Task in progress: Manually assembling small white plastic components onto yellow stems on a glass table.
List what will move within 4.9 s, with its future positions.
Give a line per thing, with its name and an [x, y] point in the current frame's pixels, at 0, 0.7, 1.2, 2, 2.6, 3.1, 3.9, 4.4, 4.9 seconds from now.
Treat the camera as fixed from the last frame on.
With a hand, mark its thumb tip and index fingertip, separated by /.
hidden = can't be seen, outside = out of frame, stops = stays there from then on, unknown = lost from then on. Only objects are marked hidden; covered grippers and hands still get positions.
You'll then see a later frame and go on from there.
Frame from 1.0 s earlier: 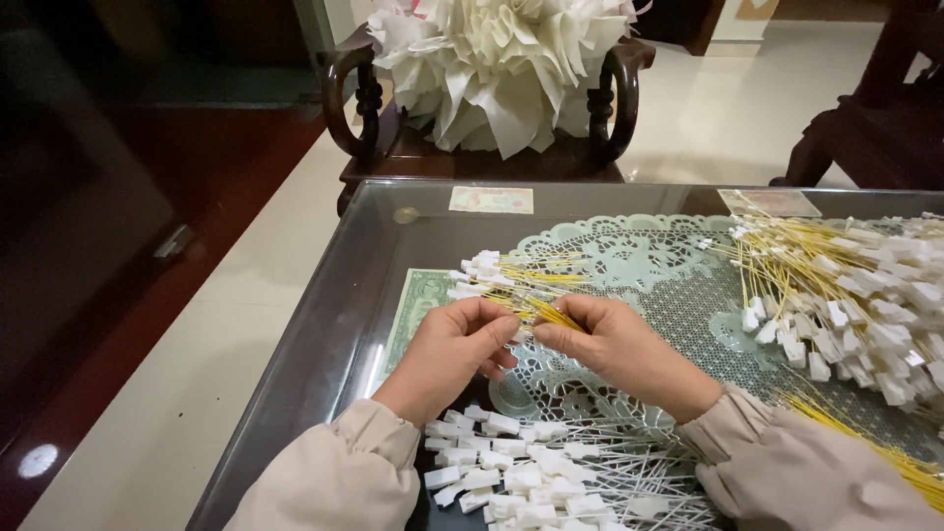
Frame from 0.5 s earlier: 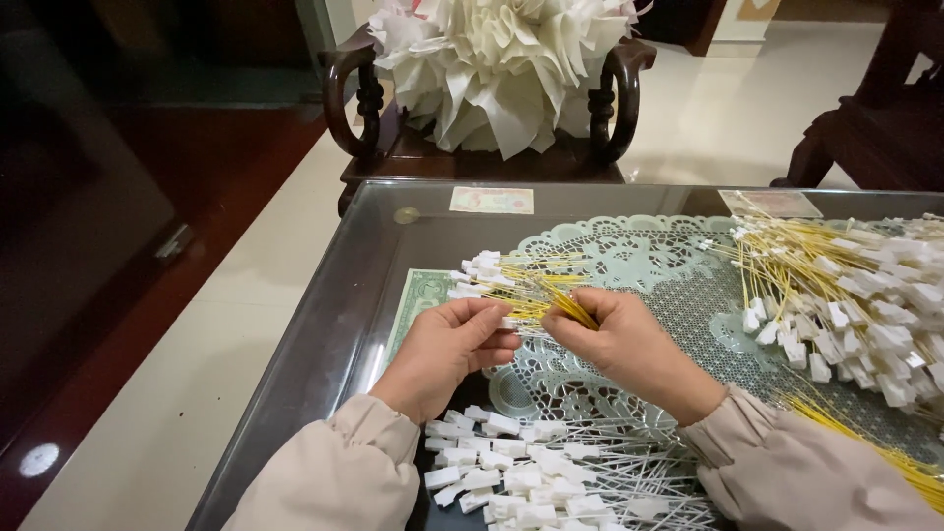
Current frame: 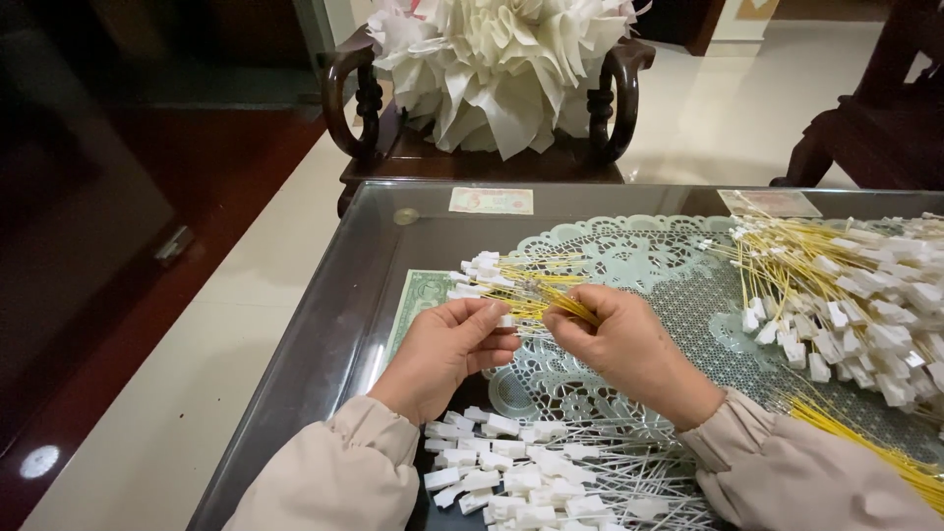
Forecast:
bunch of yellow stems: [571, 305] [565, 307] [557, 314] [666, 222] [576, 265] [544, 306] [563, 306] [576, 299] [568, 306]
white plastic connector with wire: [506, 320] [510, 322] [514, 324] [472, 302] hidden hidden hidden hidden hidden
white plastic connector with wire: hidden hidden hidden hidden [559, 430] [513, 324] [518, 330] [509, 317] [510, 320]
left hand: [497, 306]/[509, 312] [501, 306]/[509, 313] [507, 309]/[510, 317] [479, 303]/[473, 286] [559, 442]/[560, 415] [508, 313]/[513, 308] [514, 316]/[515, 324] [501, 305]/[506, 312] [502, 306]/[503, 310]
right hand: [554, 327]/[551, 334] [554, 329]/[549, 332] [550, 336]/[539, 335] [640, 224]/[614, 227] [573, 269]/[566, 299] [545, 328]/[548, 354] [542, 323]/[552, 340] [550, 318]/[558, 337] [544, 321]/[574, 345]

